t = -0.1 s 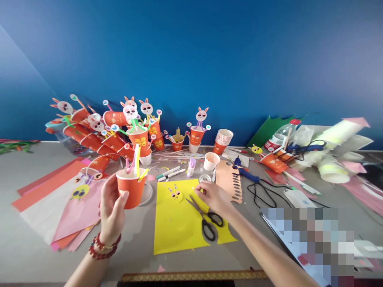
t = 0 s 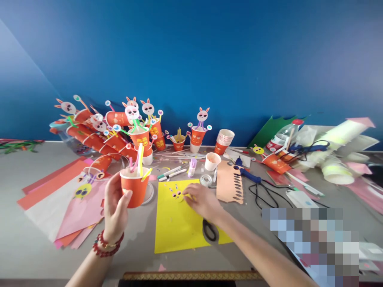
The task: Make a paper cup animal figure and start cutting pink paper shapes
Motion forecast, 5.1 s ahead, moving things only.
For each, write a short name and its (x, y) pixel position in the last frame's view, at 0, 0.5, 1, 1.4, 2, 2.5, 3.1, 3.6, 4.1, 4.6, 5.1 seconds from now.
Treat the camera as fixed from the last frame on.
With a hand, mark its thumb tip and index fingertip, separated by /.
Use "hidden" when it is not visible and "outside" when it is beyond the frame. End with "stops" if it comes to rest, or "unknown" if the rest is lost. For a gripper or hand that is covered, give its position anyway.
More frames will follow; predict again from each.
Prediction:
orange paper cup with straws: (134, 187) (145, 185) (157, 191) stops
white tape roll: (148, 194) (142, 206) (180, 216) (176, 207) (178, 202) (182, 205) (187, 200) (181, 198) stops
left hand: (129, 188)/(121, 173) (145, 186)/(137, 168) (157, 193)/(155, 177) (182, 226)/(184, 220) (183, 220)/(186, 218) (176, 216)/(180, 220) (186, 219)/(193, 215) (182, 215)/(190, 211) (180, 212)/(187, 209) (178, 210)/(185, 210) (176, 210)/(184, 210)
right hand: (185, 196)/(182, 196) (153, 210)/(149, 211) (186, 229)/(188, 227) (185, 221)/(184, 225) (191, 216)/(188, 216) (193, 217)/(187, 208) (188, 217)/(194, 212) (194, 210)/(193, 207) (193, 209)/(192, 209) (189, 212)/(189, 210) (190, 213)/(189, 217)

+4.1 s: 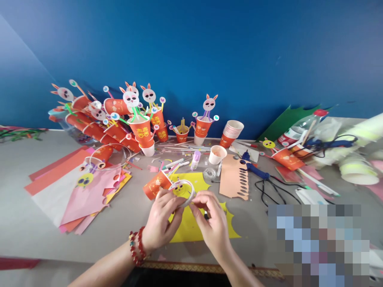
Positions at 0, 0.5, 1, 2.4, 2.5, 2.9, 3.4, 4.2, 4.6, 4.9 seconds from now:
orange paper cup with straws: (157, 186) (157, 186) (157, 186) (151, 178) (151, 178) (152, 177) (153, 177) (156, 182) (151, 183) (151, 183)
white tape roll: (181, 194) (181, 195) (180, 195) hidden hidden hidden hidden hidden (139, 179) (139, 179)
left hand: (180, 208)/(188, 205) (178, 206)/(185, 206) (176, 206)/(185, 206) (155, 182)/(142, 160) (155, 181)/(141, 160) (156, 181)/(141, 161) (157, 181)/(142, 161) (161, 186)/(156, 167) (181, 195)/(177, 185) (184, 190)/(179, 184)
right hand: (194, 205)/(193, 205) (190, 208)/(190, 207) (191, 209)/(189, 214) (181, 196)/(181, 170) (179, 195)/(179, 169) (179, 193)/(181, 167) (180, 192)/(181, 166) (184, 195)/(182, 169) (189, 197)/(185, 170) (191, 196)/(187, 172)

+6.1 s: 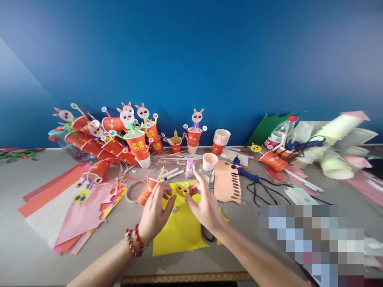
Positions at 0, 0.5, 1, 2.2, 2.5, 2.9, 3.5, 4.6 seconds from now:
yellow paper bunny face: (183, 190) (179, 195) (179, 195) (174, 199) (178, 197) (176, 194) (178, 197) (178, 198)
left hand: (174, 195)/(174, 193) (173, 192)/(173, 190) (174, 194)/(173, 196) (175, 198)/(179, 201) (175, 195)/(173, 198) (176, 193)/(173, 198) (178, 197)/(176, 201) (178, 196)/(174, 202)
right hand: (190, 194)/(193, 171) (188, 197)/(191, 173) (188, 196)/(193, 173) (187, 197)/(188, 176) (189, 193)/(190, 173) (186, 194)/(187, 197) (184, 193)/(186, 197) (184, 195)/(185, 199)

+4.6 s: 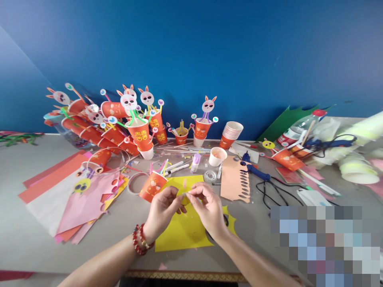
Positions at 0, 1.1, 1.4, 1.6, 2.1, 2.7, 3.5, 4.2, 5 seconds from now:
yellow paper bunny face: (184, 198) (174, 189) (177, 192) (178, 192) (173, 190) (176, 192) (176, 191) (171, 201) (174, 204)
left hand: (184, 195)/(179, 200) (172, 186)/(169, 188) (174, 189)/(172, 191) (175, 190)/(174, 192) (170, 187)/(168, 190) (174, 188)/(170, 192) (174, 188)/(170, 191) (176, 194)/(173, 205) (181, 197)/(181, 213)
right hand: (190, 194)/(191, 198) (183, 205)/(179, 205) (184, 202)/(181, 201) (189, 195)/(188, 196) (181, 206)/(177, 204) (182, 207)/(179, 206) (184, 210)/(180, 208) (195, 195)/(195, 191) (191, 200)/(193, 199)

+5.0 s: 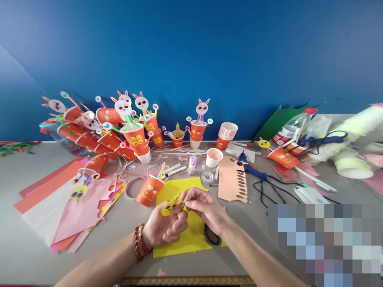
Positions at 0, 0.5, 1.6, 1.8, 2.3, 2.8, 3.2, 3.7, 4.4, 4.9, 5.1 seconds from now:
yellow paper bunny face: (171, 207) (173, 212) (175, 204) (175, 204) (175, 204) (174, 203) (178, 208) (183, 212) stops
left hand: (177, 200)/(178, 216) (181, 203)/(181, 228) (179, 200)/(176, 201) (178, 200)/(176, 201) (178, 198)/(174, 201) (175, 200)/(172, 200) (180, 203)/(179, 203) (187, 208)/(185, 207) (188, 210)/(186, 209) stops
right hand: (187, 203)/(188, 202) (183, 204)/(185, 204) (186, 200)/(187, 202) (185, 200)/(187, 201) (185, 200)/(187, 201) (191, 195)/(193, 198) (197, 189)/(193, 188) (194, 195)/(191, 198) (194, 200)/(191, 203) (192, 201)/(189, 203) (192, 203)/(187, 199)

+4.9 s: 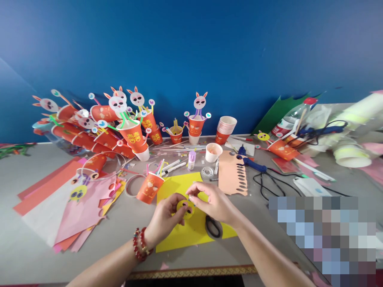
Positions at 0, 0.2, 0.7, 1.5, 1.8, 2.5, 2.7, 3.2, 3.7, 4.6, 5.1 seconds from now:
yellow paper bunny face: (186, 208) (184, 208) (185, 209) (185, 209) (186, 210) (179, 203) (179, 203) (179, 203) (179, 201) (182, 198) (183, 193)
left hand: (189, 205)/(188, 205) (189, 203)/(187, 205) (190, 204)/(187, 204) (190, 204)/(188, 206) (188, 203)/(189, 208) (176, 195)/(176, 200) (176, 194)/(175, 200) (177, 194)/(176, 201) (176, 194)/(176, 199) (176, 194)/(175, 196) (179, 198)/(177, 187)
right hand: (193, 197)/(190, 198) (192, 199)/(187, 195) (192, 197)/(186, 194) (192, 200)/(185, 191) (192, 200)/(186, 189) (187, 195)/(188, 195) (183, 198)/(186, 199) (184, 196)/(187, 200) (184, 194)/(185, 199) (188, 190)/(190, 196) (189, 189)/(191, 196)

